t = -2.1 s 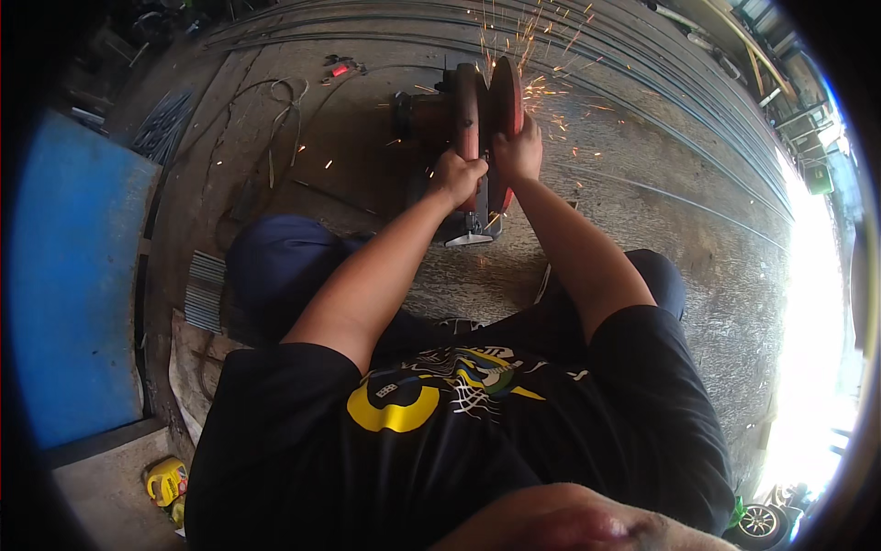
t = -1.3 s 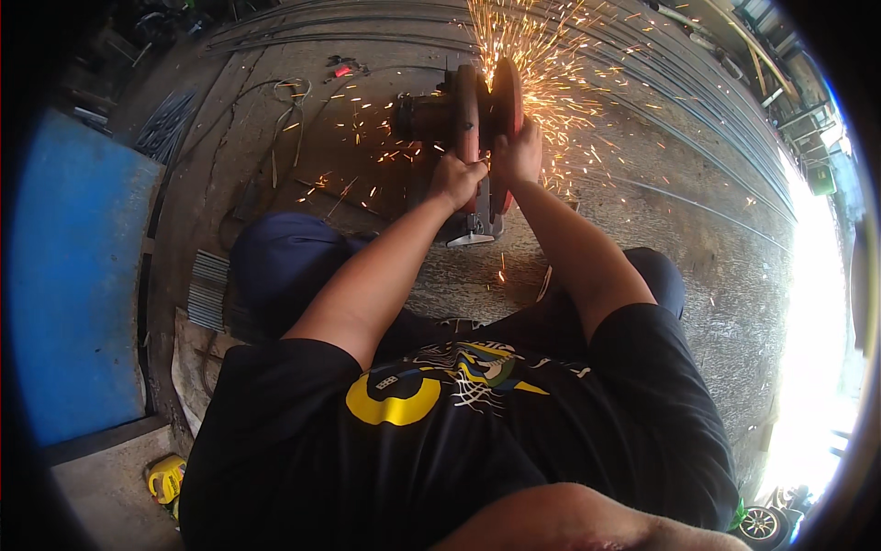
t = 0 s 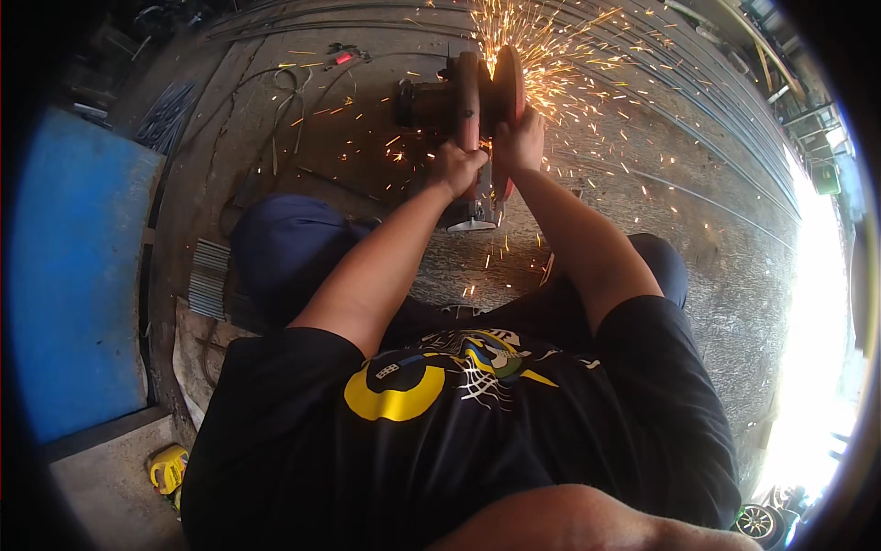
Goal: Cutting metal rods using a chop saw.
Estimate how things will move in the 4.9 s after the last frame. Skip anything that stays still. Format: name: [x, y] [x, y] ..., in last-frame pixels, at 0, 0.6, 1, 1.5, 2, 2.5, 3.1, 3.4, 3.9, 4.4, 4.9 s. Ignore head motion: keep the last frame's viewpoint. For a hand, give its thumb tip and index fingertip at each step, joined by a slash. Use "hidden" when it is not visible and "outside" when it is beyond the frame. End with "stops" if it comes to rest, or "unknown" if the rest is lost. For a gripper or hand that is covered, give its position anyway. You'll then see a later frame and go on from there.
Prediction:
red chop saw: [475, 105] [475, 105] [474, 106] [475, 109] [474, 110] [476, 114] [473, 116] [473, 117] [473, 116] [473, 116] [480, 79]
left hand: [483, 155]/[479, 153] [482, 158]/[481, 158] [483, 159]/[480, 162] [482, 161]/[478, 160] [478, 176]/[474, 169] [478, 185]/[472, 162] [478, 185]/[471, 163] [478, 188]/[471, 164] [478, 189]/[471, 165] [478, 182]/[472, 169] [494, 57]/[490, 61]
right hand: [503, 126]/[522, 111] [503, 126]/[520, 112] [505, 127]/[520, 114] [505, 130]/[519, 119] [503, 141]/[517, 128] [500, 149]/[517, 136] [499, 151]/[518, 135] [500, 152]/[517, 140] [499, 155]/[519, 138] [499, 148]/[517, 134] [518, 32]/[533, 40]

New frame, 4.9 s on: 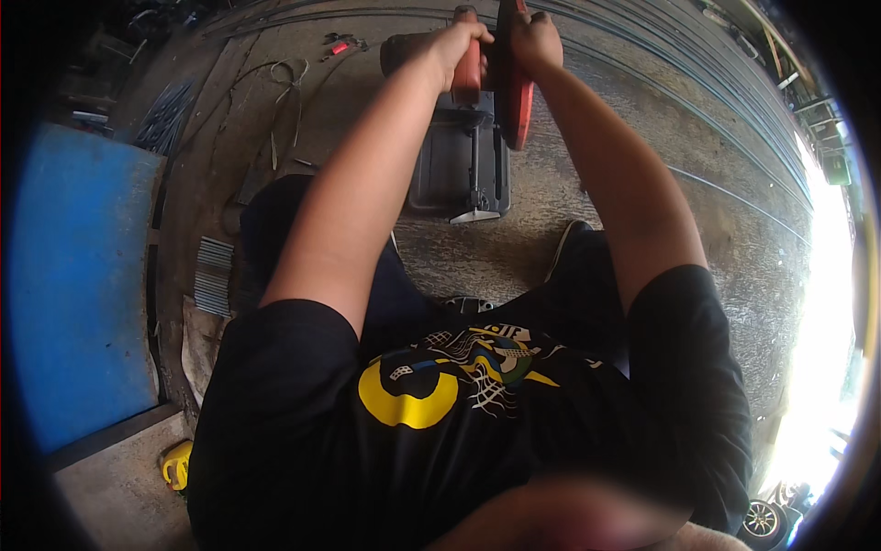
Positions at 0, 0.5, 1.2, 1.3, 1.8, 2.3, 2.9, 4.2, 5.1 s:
red chop saw: [476, 62] [482, 14] [495, 19] [490, 17] [500, 82] stops
left hand: [490, 38]/[486, 43] outside outside outside [465, 131]/[463, 143] [456, 253]/[457, 248] [464, 262]/[459, 231] [473, 259]/[459, 215] [476, 265]/[465, 223]
right hand: [516, 11]/[533, 19] [519, 5]/outside outside outside [451, 209]/[477, 210] [477, 216]/[495, 220] [476, 222]/[487, 222] [474, 224]/[480, 229] [468, 222]/[478, 221]

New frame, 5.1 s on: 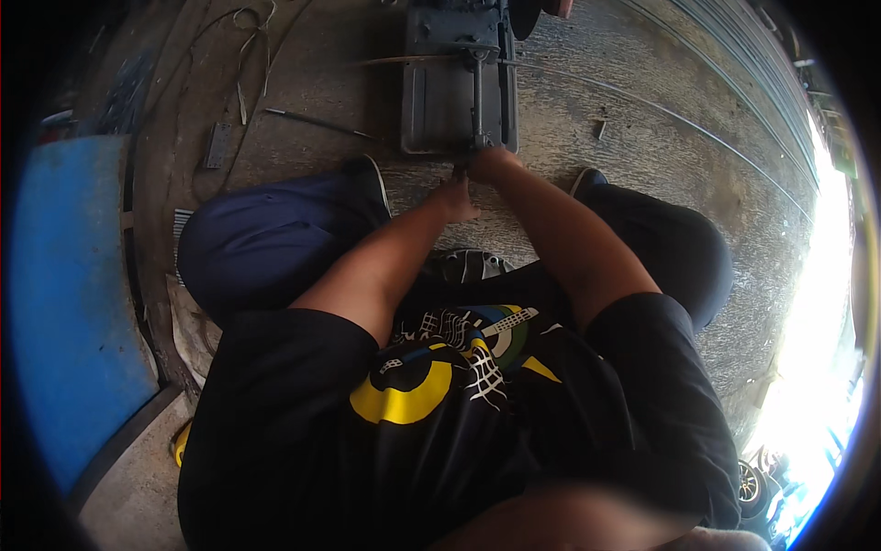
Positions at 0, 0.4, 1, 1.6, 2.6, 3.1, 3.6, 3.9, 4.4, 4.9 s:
metal vise crank handle: [469, 164] [474, 168] [480, 163] [478, 167] [481, 168] [482, 173] [485, 172] [479, 171] [477, 175] [485, 176]
left hand: [478, 214]/[465, 167] [473, 205]/[473, 171] [474, 209]/[469, 197] [470, 202]/[476, 172] [463, 227]/[463, 215] [448, 235]/[437, 237] [468, 228]/[463, 212] [477, 223]/[480, 210] [476, 224]/[477, 207] [462, 233]/[466, 223]
right hand: [469, 167]/[480, 165] [512, 176]/[525, 180] [520, 177]/[525, 175] [519, 174]/[524, 172] [518, 174]/[522, 174] [522, 176]/[524, 176] [519, 173]/[521, 174] stops

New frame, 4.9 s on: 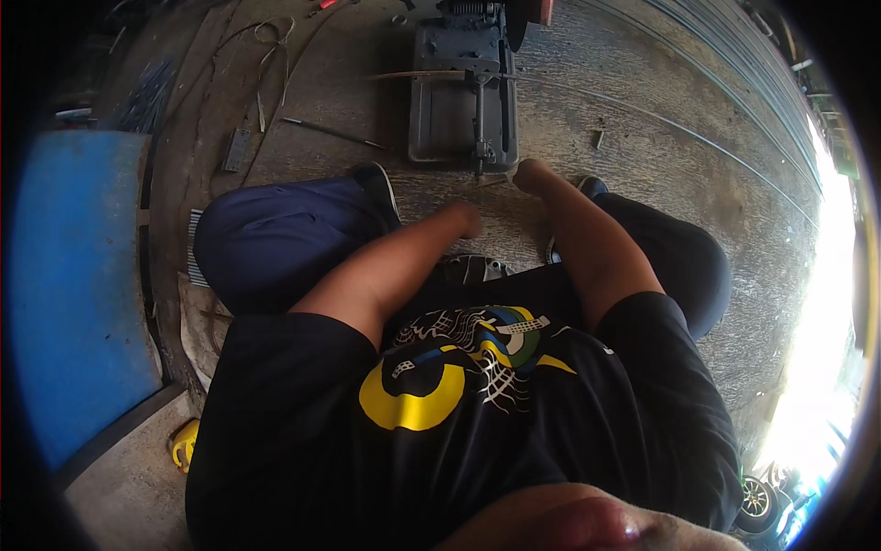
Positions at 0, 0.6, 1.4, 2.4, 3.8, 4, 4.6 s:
short steel rod: [435, 73] [435, 73] [435, 73] [431, 78] outside outside outside
left hand: [465, 240]/[471, 231] [466, 229]/[465, 213] [470, 249]/[462, 249] [410, 87]/[410, 99] outside outside outside/[555, 7]
right hand: [516, 180]/[524, 181] [515, 180]/[521, 180] [514, 181]/[521, 181] [437, 94]/[433, 97] [446, 41]/[461, 42] [512, 60]/[521, 65] [512, 79]/[526, 77]

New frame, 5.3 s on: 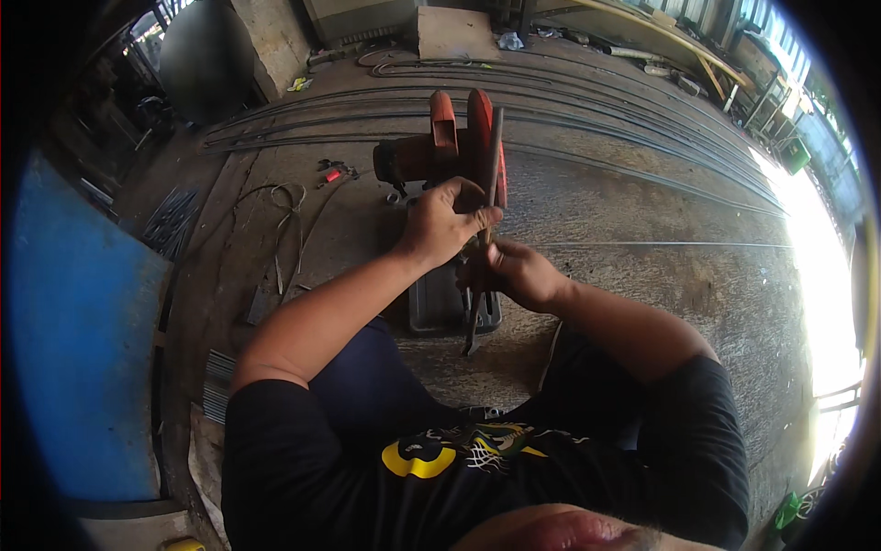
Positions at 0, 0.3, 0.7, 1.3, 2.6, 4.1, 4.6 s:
short steel rod: [486, 231] [520, 234] [562, 293] [526, 292] [507, 278] [510, 282] [509, 288]
left hand: [497, 214]/[484, 206] [511, 180]/[504, 176] [448, 97]/[421, 84] [442, 89]/[448, 104] [440, 103]/[445, 109] stops
right hand: [486, 252]/[470, 258] [526, 230]/[504, 235] [565, 273]/[553, 277] [524, 277]/[511, 288] [501, 268]/[495, 287] stops

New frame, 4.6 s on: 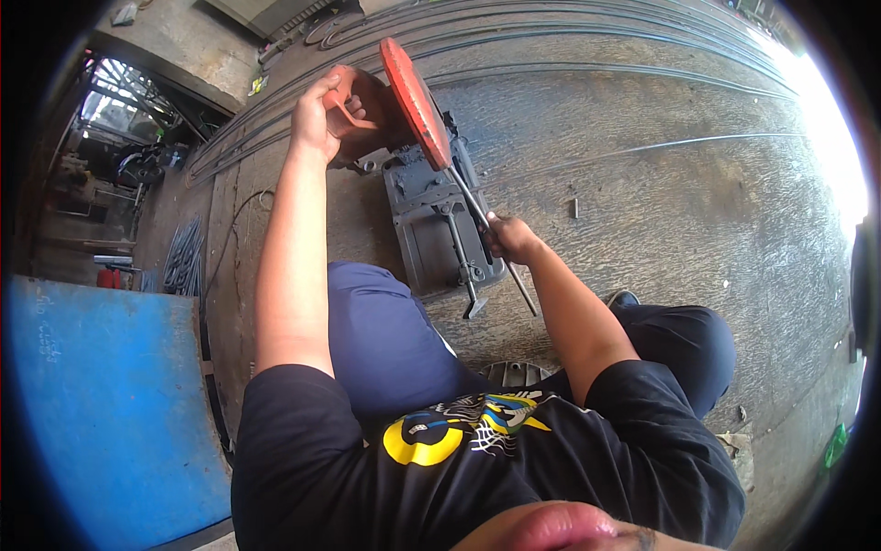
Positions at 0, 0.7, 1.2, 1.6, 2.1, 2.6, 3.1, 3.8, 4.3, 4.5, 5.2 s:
short steel rod: [494, 238] [499, 220] [529, 142] [523, 148] [521, 147] [521, 150] [520, 151] [519, 153] [526, 147] stops
right hand: [487, 215]/[482, 232] [490, 216]/[494, 222] [514, 142]/[518, 142] [505, 149]/[512, 150] stops

